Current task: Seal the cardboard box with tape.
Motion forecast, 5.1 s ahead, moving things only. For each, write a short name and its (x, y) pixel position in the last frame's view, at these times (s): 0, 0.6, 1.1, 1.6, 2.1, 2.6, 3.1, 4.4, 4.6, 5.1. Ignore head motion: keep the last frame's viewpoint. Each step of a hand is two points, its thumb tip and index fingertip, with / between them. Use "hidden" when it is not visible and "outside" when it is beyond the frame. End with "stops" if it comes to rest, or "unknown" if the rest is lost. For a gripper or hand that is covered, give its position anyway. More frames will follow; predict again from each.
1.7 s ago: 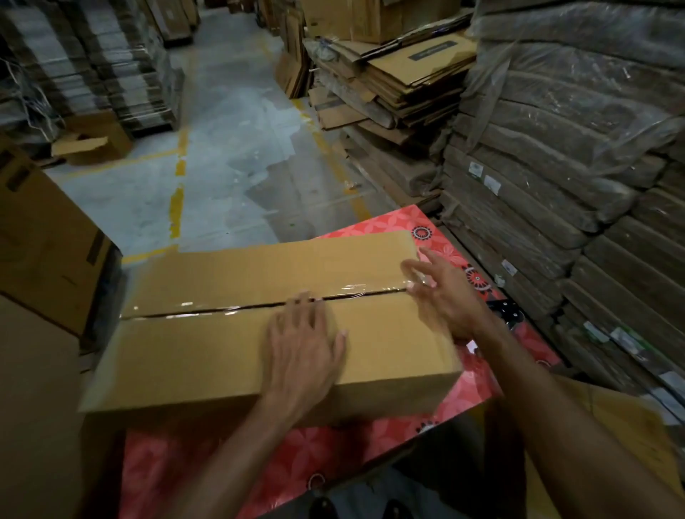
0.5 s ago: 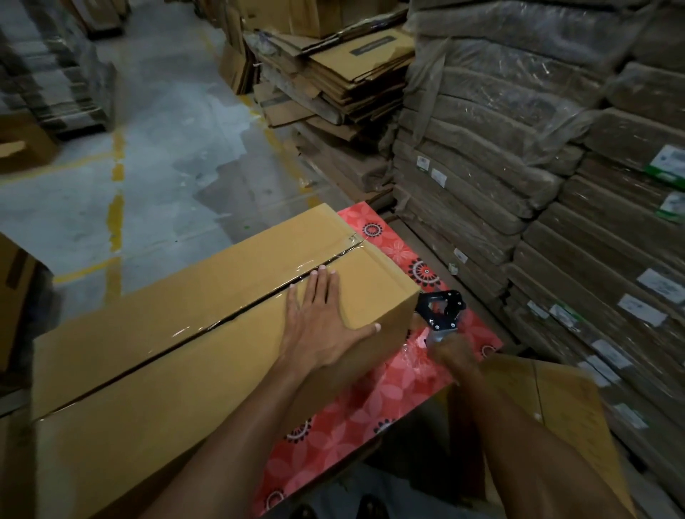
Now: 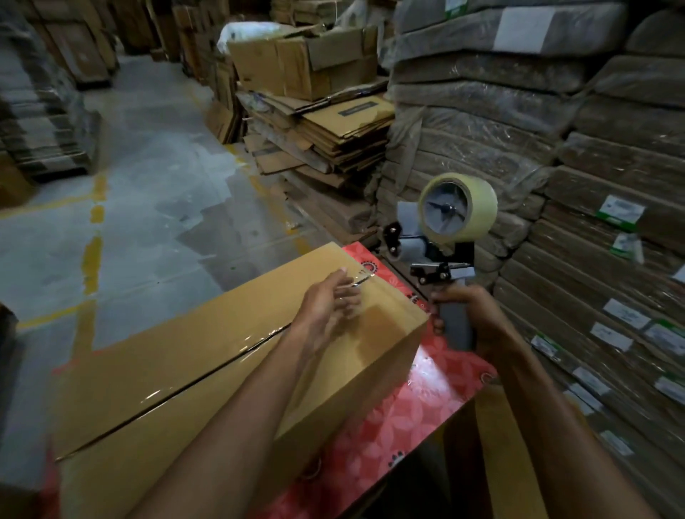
tape dispenser with clear tape roll: (444, 251) (370, 297) (397, 271) (391, 261) (383, 254) (376, 252) (384, 256) (434, 298) (431, 295) (439, 327)
left hand: (348, 268)/(356, 283) (330, 321)/(327, 320) (346, 288)/(349, 290) (331, 224)/(328, 232) (328, 235)/(326, 247) (347, 238)/(343, 243) (338, 256)/(336, 250) (391, 266)/(387, 271) (390, 280)/(384, 285) (406, 279)/(395, 290)
right hand: (428, 297)/(432, 303) (373, 362)/(367, 354) (400, 324)/(393, 319) (403, 304)/(407, 311) (391, 303)/(400, 299) (388, 286)/(384, 295) (399, 295)/(406, 304) (457, 351)/(454, 350) (456, 350)/(463, 350) (458, 384)/(463, 381)

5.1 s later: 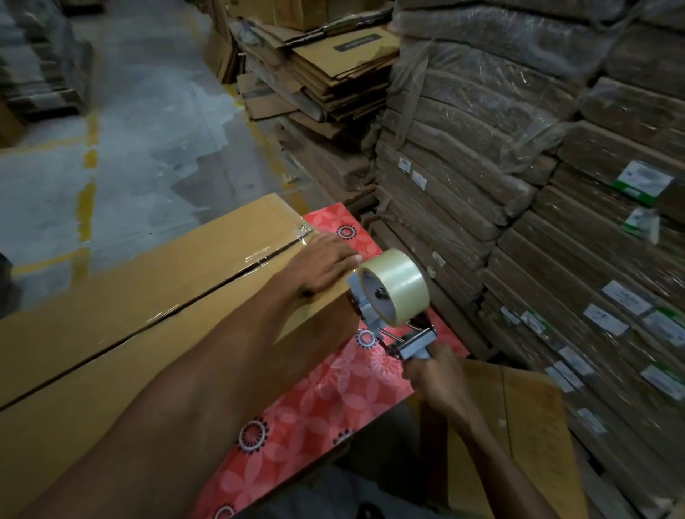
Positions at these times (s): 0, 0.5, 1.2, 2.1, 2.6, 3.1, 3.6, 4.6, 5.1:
long plain cardboard box: (166, 342) (166, 342) (166, 342) (166, 342) (166, 342) (166, 342) (150, 368) (172, 320) (174, 351)
tape dispenser with clear tape roll: (393, 310) (435, 330) (411, 324) stops
left hand: (360, 254)/(354, 264) (379, 291)/(362, 279) (327, 254)/(323, 242) (271, 204)/(272, 214) (283, 255)/(288, 229) (311, 276)/(308, 246) (272, 299)/(260, 265) (117, 422)/(70, 389) (169, 370)/(166, 328)
right hand: (402, 376)/(408, 372) (426, 364)/(425, 382) (407, 285)/(408, 288) (284, 256)/(291, 233) (286, 265)/(292, 237) (314, 310)/(320, 276) (308, 357)/(347, 320) (230, 303)/(240, 293) (166, 509)/(157, 418)

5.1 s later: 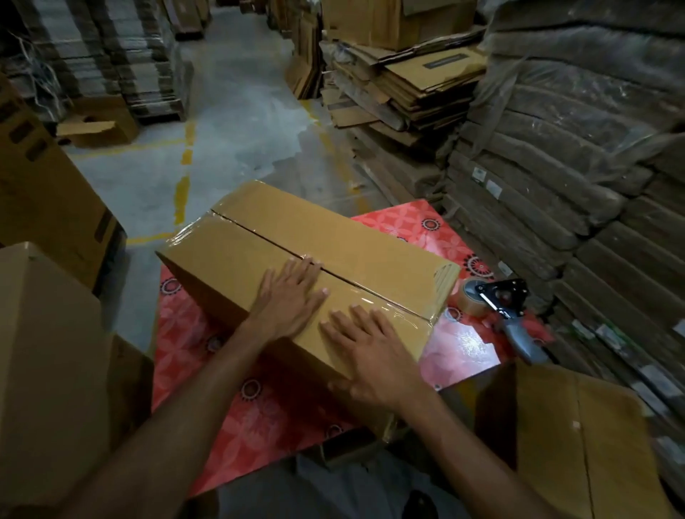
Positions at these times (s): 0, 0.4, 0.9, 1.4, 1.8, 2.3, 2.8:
long plain cardboard box: (310, 289) (301, 302) (318, 309) (328, 307) (329, 292) stops
tape dispenser with clear tape roll: (500, 307) (500, 307) (500, 303) (502, 256) (492, 171) (480, 198) (482, 217)
left hand: (325, 292)/(317, 264) (354, 311)/(328, 294) (464, 321)/(444, 258) (481, 304)/(453, 249) (437, 175)/(443, 203) (430, 210)/(437, 213) (409, 178)/(408, 183)
right hand: (329, 386)/(323, 321) (423, 364)/(388, 318) (503, 337)/(518, 334) (510, 275)/(505, 289) (488, 222)/(490, 222) (477, 241)/(476, 243) (483, 259)/(482, 255)

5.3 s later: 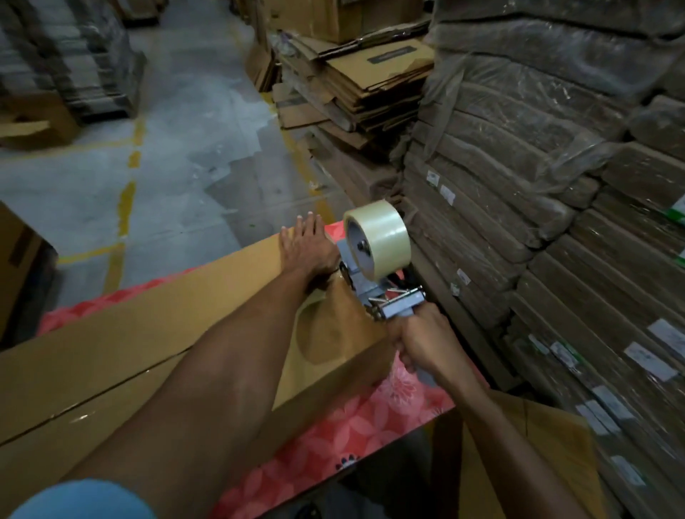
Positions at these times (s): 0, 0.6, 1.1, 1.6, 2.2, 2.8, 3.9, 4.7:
tape dispenser with clear tape roll: (380, 270) (424, 326) (441, 370) (431, 379) (476, 361) (426, 344) (421, 350) (421, 350)
left hand: (328, 243)/(315, 213) (376, 288)/(379, 282) (391, 296)/(380, 289) (399, 313)/(402, 315) (408, 348)/(400, 333) (374, 299)/(374, 282) (309, 227)/(309, 228) (340, 271)/(342, 246)
right hand: (393, 323)/(392, 330) (432, 386)/(432, 382) (458, 452)/(461, 456) (423, 454)/(423, 454) (444, 404)/(446, 413) (429, 381)/(438, 386) (320, 281)/(330, 254) (338, 319)/(350, 283)

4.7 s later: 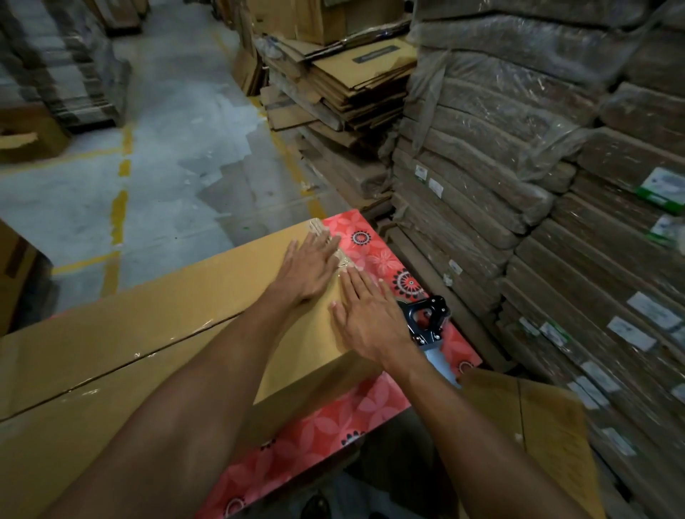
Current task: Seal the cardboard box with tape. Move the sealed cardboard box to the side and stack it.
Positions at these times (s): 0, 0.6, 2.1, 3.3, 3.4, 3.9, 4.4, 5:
long plain cardboard box: (193, 358) (193, 358) (244, 339) outside outside outside outside outside
left hand: (336, 255)/(336, 233) (340, 276)/(343, 254) (58, 350)/(31, 325) unknown
right hand: (336, 297)/(346, 266) (361, 333)/(374, 300) (205, 442)/(264, 387) outside unknown

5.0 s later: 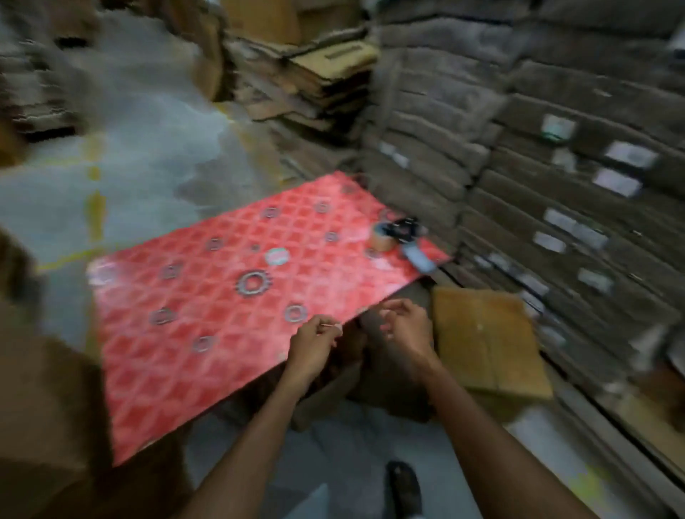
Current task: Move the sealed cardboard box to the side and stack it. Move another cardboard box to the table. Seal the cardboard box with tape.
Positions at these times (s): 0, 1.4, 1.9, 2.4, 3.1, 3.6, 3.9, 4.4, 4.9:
tape dispenser with clear tape roll: (401, 239) (401, 239) (401, 239) (401, 239) (401, 239) (400, 235) (395, 234) (333, 131) (266, 161)
cardboard box with handwriting: (487, 348) (501, 306) (536, 186) (340, 201) (285, 237) (280, 235) (283, 230) (298, 237) (298, 237)
left hand: (338, 333)/(341, 332) (492, 301)/(472, 293) (516, 220)/(481, 205) (303, 267)/(269, 258) (254, 271)/(226, 272) (274, 231)/(244, 216) (276, 232)/(244, 217) (273, 189)/(271, 202) (238, 188)/(243, 187)
right hand: (385, 318)/(383, 314) (575, 311)/(584, 320) (648, 223)/(665, 226) (440, 224)/(451, 215) (373, 216)/(370, 219) (405, 259)/(414, 256) (394, 253)/(401, 259) (332, 163)/(333, 163) (268, 191)/(272, 197)

